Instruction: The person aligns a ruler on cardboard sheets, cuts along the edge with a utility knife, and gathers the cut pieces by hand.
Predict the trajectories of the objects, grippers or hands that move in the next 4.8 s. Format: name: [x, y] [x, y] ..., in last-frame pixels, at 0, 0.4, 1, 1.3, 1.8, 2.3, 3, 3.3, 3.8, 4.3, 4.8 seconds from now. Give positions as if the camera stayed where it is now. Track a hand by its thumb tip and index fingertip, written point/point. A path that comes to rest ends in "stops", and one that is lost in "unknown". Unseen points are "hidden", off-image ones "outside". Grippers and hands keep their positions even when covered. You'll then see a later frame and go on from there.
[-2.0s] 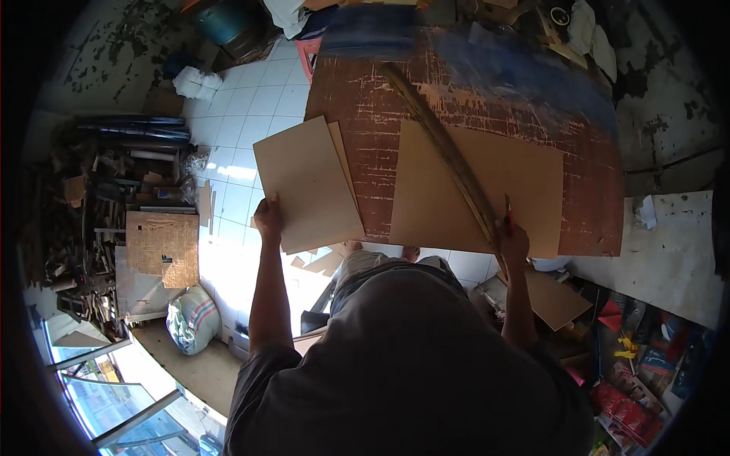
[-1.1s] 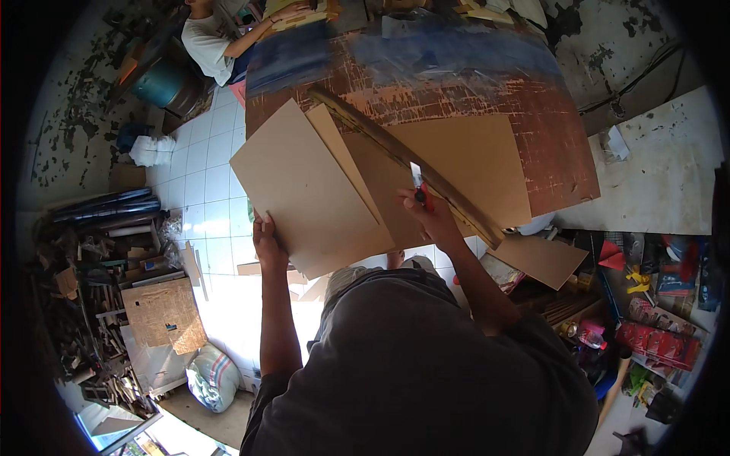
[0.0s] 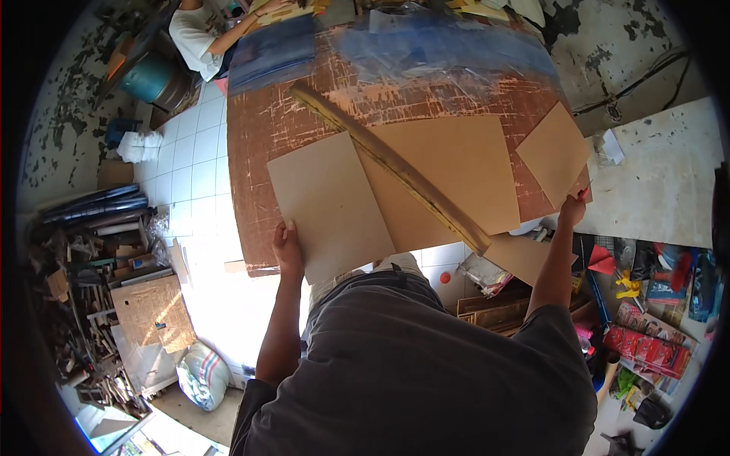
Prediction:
grey cardboard sheet: [328, 207] [334, 204] [333, 210] [332, 207] [368, 194] stops
long yellowish ruler: [395, 165] [379, 153] [386, 157] [395, 146] [429, 121] stops
red utility knife: [582, 195] [456, 199] [446, 191] [470, 170] [491, 144] [430, 204] [432, 210] stops
left hand: [293, 225]/[295, 220] [298, 224]/[291, 218] [294, 230]/[287, 223] [294, 229]/[287, 223] [327, 208]/[321, 202] [331, 208]/[323, 193] [330, 212]/[324, 200] [331, 229]/[326, 223] [335, 232]/[329, 226] stops
right hand: [569, 192]/[573, 188] [448, 211]/[460, 195] [437, 212]/[452, 191] [452, 186]/[466, 181] [479, 153]/[492, 149] [419, 212]/[432, 211] [417, 216]/[431, 218] [417, 214]/[430, 212] [414, 215]/[429, 212] [414, 216]/[431, 213] [418, 220]/[429, 201]

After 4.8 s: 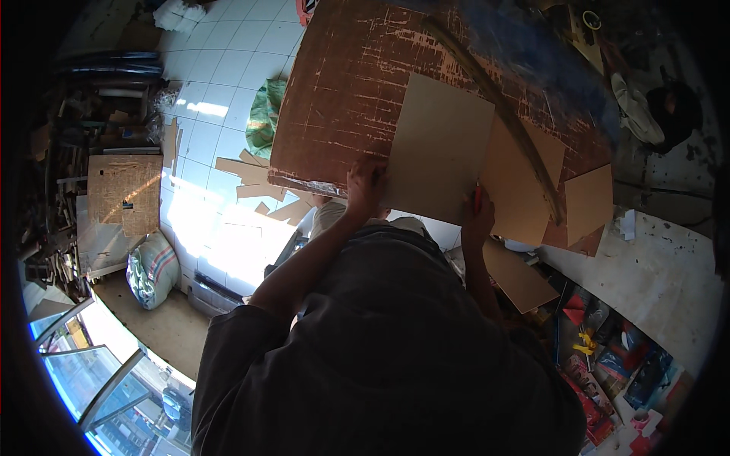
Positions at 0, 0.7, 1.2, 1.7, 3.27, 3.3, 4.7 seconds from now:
left hand: [387, 174]/[384, 164] [389, 176]/[385, 168] [385, 169]/[383, 165] [379, 170]/[379, 167] [404, 108]/[403, 98] [403, 108]/[402, 98] [400, 102]/[393, 95]

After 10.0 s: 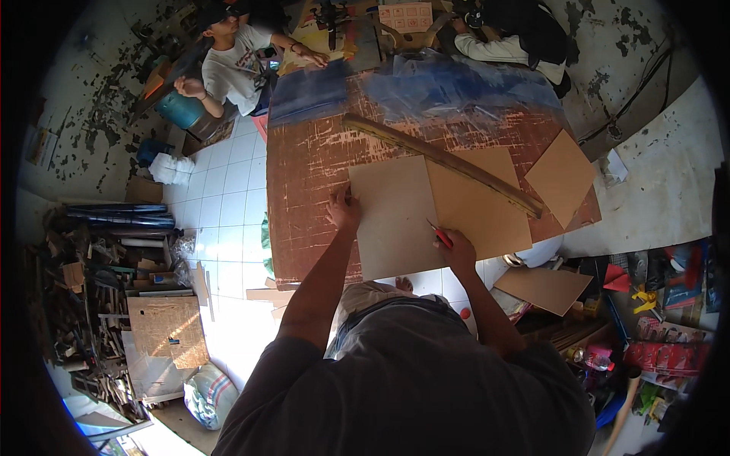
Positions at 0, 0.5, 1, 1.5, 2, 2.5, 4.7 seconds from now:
red utility knife: [441, 236] [443, 236] [442, 237] [443, 238] [448, 234] [457, 165] [497, 164]
left hand: [359, 197]/[348, 183] [359, 197]/[349, 185] [357, 196]/[347, 184] [380, 190]/[376, 174] [420, 196]/[414, 185] stops
right hand: [437, 244]/[442, 228] [439, 243]/[442, 229] [439, 243]/[441, 230] [439, 244]/[442, 231] [443, 238]/[446, 227] [449, 173]/[461, 157] [489, 180]/[499, 161]

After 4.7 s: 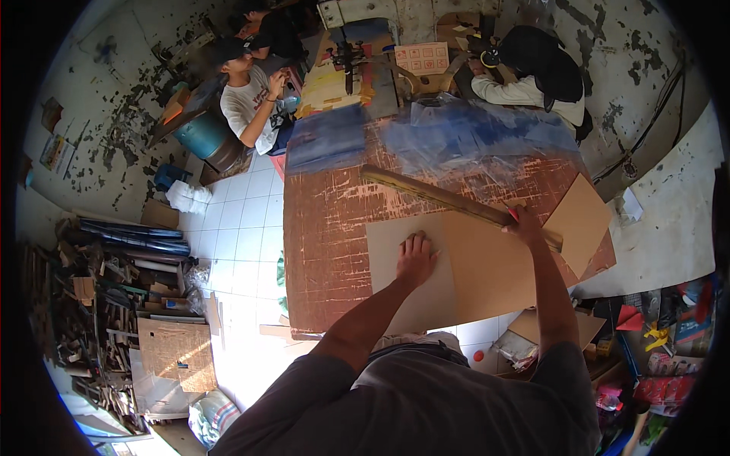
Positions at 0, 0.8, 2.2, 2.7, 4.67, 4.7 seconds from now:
long yellowish ruler: [465, 206] [472, 218] [446, 297] [445, 297] [442, 287] [443, 287]
red utility knife: [513, 213] [516, 231] [466, 333] stops
left hand: [436, 253]/[427, 238] [434, 253]/[427, 240] [442, 252]/[445, 234] stops
right hand: [505, 230]/[515, 210] [509, 237]/[519, 234] [454, 334]/[466, 325] [456, 331]/[463, 327] [454, 331]/[458, 331] [454, 331]/[458, 332]

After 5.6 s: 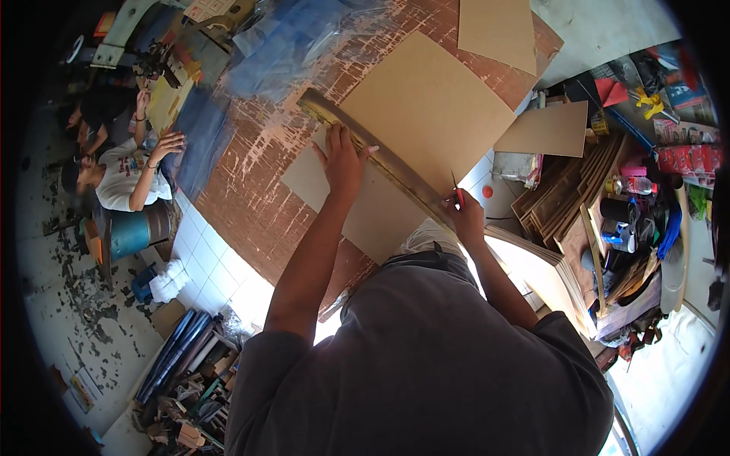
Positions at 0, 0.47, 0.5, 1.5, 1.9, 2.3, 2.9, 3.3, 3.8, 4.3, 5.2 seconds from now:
red utility knife: [459, 195] [459, 194] [459, 194] [442, 136] [366, 111] [358, 113] [371, 124] [428, 171] [472, 196] [365, 107] [412, 159]
left hand: [371, 148]/[343, 125] [384, 168]/[342, 124] [384, 168]/[341, 124] [392, 164]/[346, 126] stops
right hand: [446, 203]/[449, 197] [445, 202]/[446, 195] [446, 201]/[445, 195] [434, 135]/[435, 142] [360, 113]/[376, 114] [349, 114]/[365, 113] [368, 127]/[380, 125] [424, 176]/[436, 174] [466, 211]/[481, 208] [358, 110]/[376, 113] [409, 162]/[421, 159]

